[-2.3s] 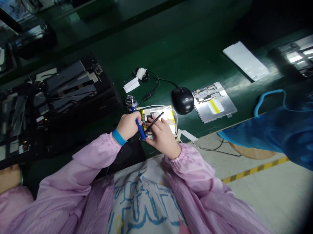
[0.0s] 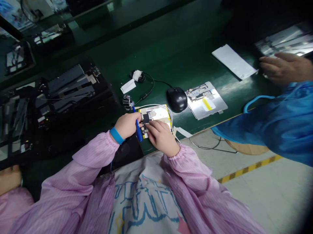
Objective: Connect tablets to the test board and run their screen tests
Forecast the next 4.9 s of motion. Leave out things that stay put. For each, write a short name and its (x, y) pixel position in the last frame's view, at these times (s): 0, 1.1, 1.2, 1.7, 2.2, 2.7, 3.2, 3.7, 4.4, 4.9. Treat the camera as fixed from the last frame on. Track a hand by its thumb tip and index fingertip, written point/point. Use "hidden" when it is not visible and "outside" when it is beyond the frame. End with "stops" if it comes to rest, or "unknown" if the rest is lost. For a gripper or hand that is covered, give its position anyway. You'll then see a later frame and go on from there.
black tablet: (123, 151) (111, 151) (109, 152) (111, 152) (111, 155) (112, 153) (112, 154) (111, 155) (108, 161) (111, 156)
blue pen: (137, 126) (76, 162) (74, 163) (74, 163) (65, 171) (67, 169) (69, 169) (70, 169) (66, 174) (66, 172)
black ribbon cable: (146, 122) (139, 125) (139, 133) stops
clear protective film: hidden hidden hidden hidden hidden hidden hidden hidden (98, 164) (97, 170)
left hand: (141, 125)/(138, 125) (89, 147)/(90, 146) (83, 153)/(79, 153) (81, 157)/(74, 161) (74, 159)/(68, 162) (73, 157)/(71, 160) (75, 156)/(72, 161) (75, 156)/(72, 161) (71, 161)/(70, 166) (73, 160)/(70, 163)
right hand: (148, 132)/(144, 125) (148, 135)/(143, 127) (148, 133)/(144, 127) (148, 125)/(148, 121) (145, 131)/(145, 119) (120, 165)/(111, 148) (119, 172)/(103, 173) (115, 177)/(97, 176) (74, 151)/(74, 154) (105, 165)/(103, 169)

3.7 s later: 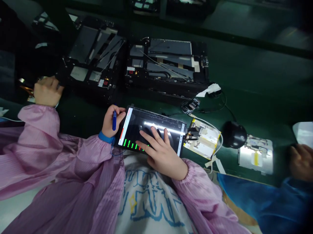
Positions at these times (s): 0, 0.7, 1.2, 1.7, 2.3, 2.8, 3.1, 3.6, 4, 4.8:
clear protective film: hidden (144, 134) (157, 142) (193, 171) (161, 148) (169, 143) (183, 137) (198, 117) (204, 117) (165, 142)
right hand: (149, 155)/(136, 143) (129, 107)/(126, 110) (173, 144)/(171, 146) (238, 156)/(242, 154) (165, 216)/(152, 172) (184, 184)/(180, 159) (233, 129)/(229, 124) (253, 81)/(240, 83) (273, 71)/(255, 73) (174, 180)/(174, 160)

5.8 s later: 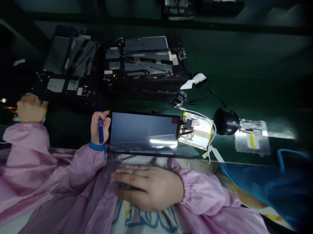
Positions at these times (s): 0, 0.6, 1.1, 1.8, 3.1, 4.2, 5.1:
black tablet: (144, 134) (143, 134) (143, 134) (142, 135) hidden (135, 129) (140, 131)
blue pen: (101, 128) (97, 128) (99, 128) (103, 128) hidden (100, 121) (104, 122)
clear protective film: (144, 156) (143, 134) hidden hidden hidden hidden hidden
white USB cable: (212, 122) (212, 122) (212, 122) (212, 122) (218, 122) (227, 129) (221, 128)
left hand: (109, 118)/(105, 119) (102, 119)/(104, 119) unknown
right hand: (127, 199)/(116, 191) (136, 147)/(131, 135) (174, 147)/(180, 124) (150, 156)/(143, 149) (185, 107)/(186, 108) (186, 133)/(185, 133) (182, 134)/(180, 134)

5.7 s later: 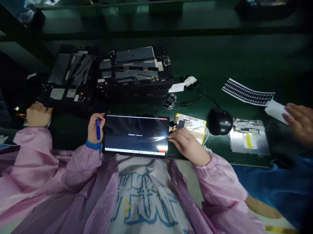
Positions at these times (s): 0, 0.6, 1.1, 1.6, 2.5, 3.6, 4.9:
white USB cable: (205, 127) (203, 129) (203, 128) (201, 130) (196, 131) (199, 130) (203, 123)
black cable with plug: (186, 104) (186, 104) (186, 104) (186, 104) (186, 104) (186, 104) (194, 102)
right hand: (170, 139)/(166, 138) (169, 140)/(167, 137) (169, 139)/(167, 137) (171, 145)/(168, 141) (169, 146)/(163, 141) (172, 142)/(168, 141) (181, 124)/(181, 125)

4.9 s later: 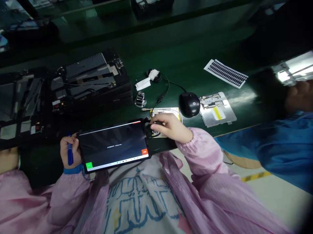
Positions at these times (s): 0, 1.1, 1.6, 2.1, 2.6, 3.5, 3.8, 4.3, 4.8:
left hand: (81, 139)/(72, 143) (83, 138)/(73, 142) (83, 138)/(74, 142) (80, 140)/(75, 144) (79, 143)/(75, 147) (79, 144)/(76, 147) (78, 146)/(76, 148) (81, 144)/(76, 147) (81, 144)/(76, 147)
right hand: (149, 125)/(152, 125) (151, 140)/(151, 139) (149, 140)/(149, 137) (151, 140)/(150, 138) (148, 143)/(147, 142) (115, 159)/(111, 145) (94, 202)/(83, 186) (131, 170)/(123, 162) (132, 165)/(127, 162)

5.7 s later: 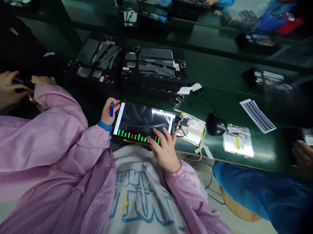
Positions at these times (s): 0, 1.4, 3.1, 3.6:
left hand: (121, 106)/(115, 105) (125, 99)/(118, 100) (120, 103)/(114, 103) (120, 102)/(114, 105)

